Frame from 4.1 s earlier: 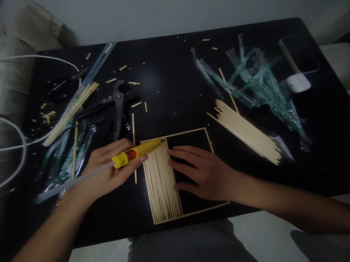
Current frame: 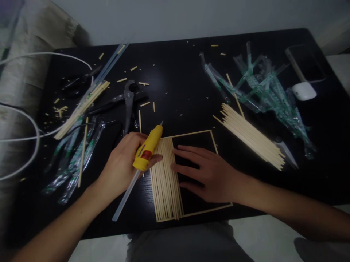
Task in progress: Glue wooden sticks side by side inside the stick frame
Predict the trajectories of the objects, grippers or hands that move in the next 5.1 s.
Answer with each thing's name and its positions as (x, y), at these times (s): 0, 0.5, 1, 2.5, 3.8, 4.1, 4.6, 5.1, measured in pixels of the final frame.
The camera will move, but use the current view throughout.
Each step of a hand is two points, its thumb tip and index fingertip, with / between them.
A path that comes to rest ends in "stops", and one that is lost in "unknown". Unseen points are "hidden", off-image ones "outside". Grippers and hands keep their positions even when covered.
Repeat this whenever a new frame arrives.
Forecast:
yellow hot glue gun: (148, 148) (149, 148) (150, 148) (152, 146) (157, 142) (157, 141) (156, 141) (152, 144)
left hand: (159, 156)/(149, 149) (160, 156)/(149, 149) (161, 155)/(151, 149) (161, 153)/(150, 149) (154, 151)/(151, 146) stops
right hand: (181, 180)/(172, 168) (180, 178)/(172, 175) (177, 181)/(170, 174) (184, 179)/(168, 181) (166, 198)/(166, 182) (166, 195)/(165, 178) (176, 203)/(165, 178) (182, 191)/(175, 173)

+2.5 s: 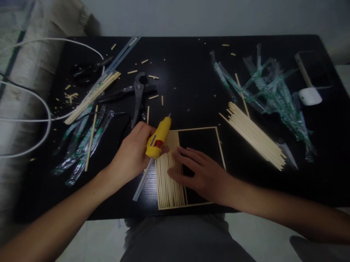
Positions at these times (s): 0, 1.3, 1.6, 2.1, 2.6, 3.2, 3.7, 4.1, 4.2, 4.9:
yellow hot glue gun: (159, 137) (163, 134) (162, 134) (162, 133) (158, 135) (138, 123) stops
thin wooden stick: hidden hidden hidden hidden hidden (229, 130) (228, 131) (209, 159) (194, 161) (193, 162)
thin wooden stick: hidden hidden hidden hidden hidden hidden hidden (205, 189) (196, 182) (196, 186)
left hand: (167, 145)/(157, 140) (159, 143)/(157, 138) (161, 142)/(156, 139) (162, 143)/(156, 138) (161, 140)/(156, 135) (146, 125)/(140, 126) stops
right hand: (187, 172)/(171, 172) (169, 188)/(169, 173) (168, 186)/(168, 170) (177, 194)/(168, 170) (185, 181)/(179, 164) (240, 137)/(236, 134) (244, 138)/(235, 137) (206, 166)/(201, 164) (194, 175)/(188, 172) (201, 182)/(190, 177)

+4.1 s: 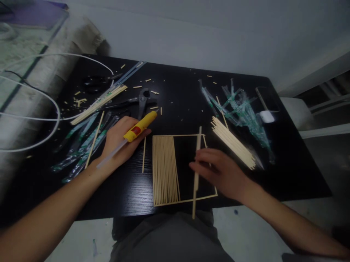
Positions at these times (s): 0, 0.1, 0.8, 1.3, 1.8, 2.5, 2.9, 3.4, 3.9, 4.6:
thin wooden stick: (199, 158) (187, 163) (185, 163) (185, 168) (184, 167) (183, 168) (186, 167) (189, 167) (192, 174) (183, 169)
thin wooden stick: (196, 183) (188, 180) (188, 184) (192, 187) (189, 164) (186, 168) (188, 167) (190, 167) (194, 175) (184, 170)
right hand: (196, 163)/(192, 162) (186, 174)/(181, 172) (192, 179)/(183, 176) (194, 227)/(181, 180) (188, 188)/(181, 167) (198, 170)/(180, 166) (194, 169)/(179, 166) (196, 168)/(181, 163) (191, 168)/(177, 166) (188, 162)/(177, 157)

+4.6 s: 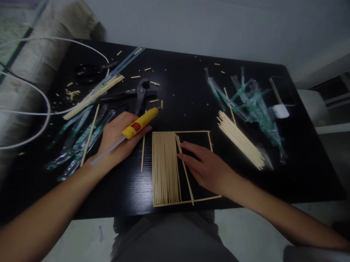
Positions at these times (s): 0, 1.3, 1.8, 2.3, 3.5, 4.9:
yellow hot glue gun: (140, 123) (138, 126) (144, 137) (143, 137) (155, 150) (151, 144)
left hand: (149, 127)/(140, 129) (149, 129)/(142, 130) (156, 139)/(148, 136) (152, 140)/(146, 136) (167, 157)/(154, 145) (160, 147)/(152, 140)
right hand: (191, 161)/(178, 155) (181, 161)/(176, 153) (180, 162)/(179, 158) (187, 170)/(181, 177) (185, 180)/(177, 183) (176, 163)/(176, 155)

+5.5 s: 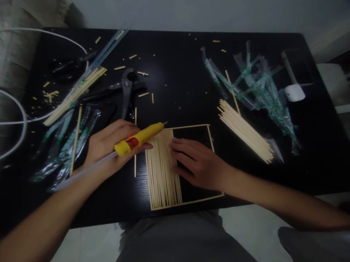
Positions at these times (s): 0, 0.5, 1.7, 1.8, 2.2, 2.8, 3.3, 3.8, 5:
yellow hot glue gun: (138, 139) (134, 135) (144, 135) (145, 135) (145, 134) (145, 134) (145, 134) (142, 133) (142, 134)
left hand: (150, 143)/(144, 136) (143, 138)/(136, 138) (153, 139)/(136, 145) (153, 138)/(137, 145) (154, 138)/(141, 143) (153, 137)/(140, 143) (154, 137)/(139, 144) (153, 136)/(138, 143) (151, 138)/(138, 144)

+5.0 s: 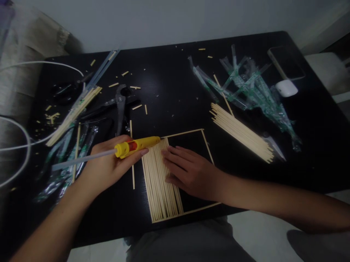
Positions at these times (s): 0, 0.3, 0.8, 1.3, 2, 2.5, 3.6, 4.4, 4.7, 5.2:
yellow hot glue gun: (137, 146) (133, 144) (120, 143) (141, 147) (144, 151) (145, 152) (146, 151) (145, 156) (144, 159) (147, 161)
left hand: (145, 150)/(134, 156) (142, 149)/(132, 155) (130, 149)/(126, 149) (152, 150)/(139, 147) (155, 158)/(142, 152) (154, 156)/(142, 153) (152, 159)/(142, 152) (156, 162)/(142, 154) (157, 164)/(142, 154) (154, 164)/(142, 155)
right hand: (165, 176)/(163, 162) (165, 176)/(163, 162) (165, 177)/(162, 163) (166, 176)/(161, 164) (165, 196)/(159, 173) (159, 208)/(158, 180) (161, 201)/(155, 170) (170, 163)/(163, 160) (172, 162)/(163, 158) (172, 161)/(164, 157)

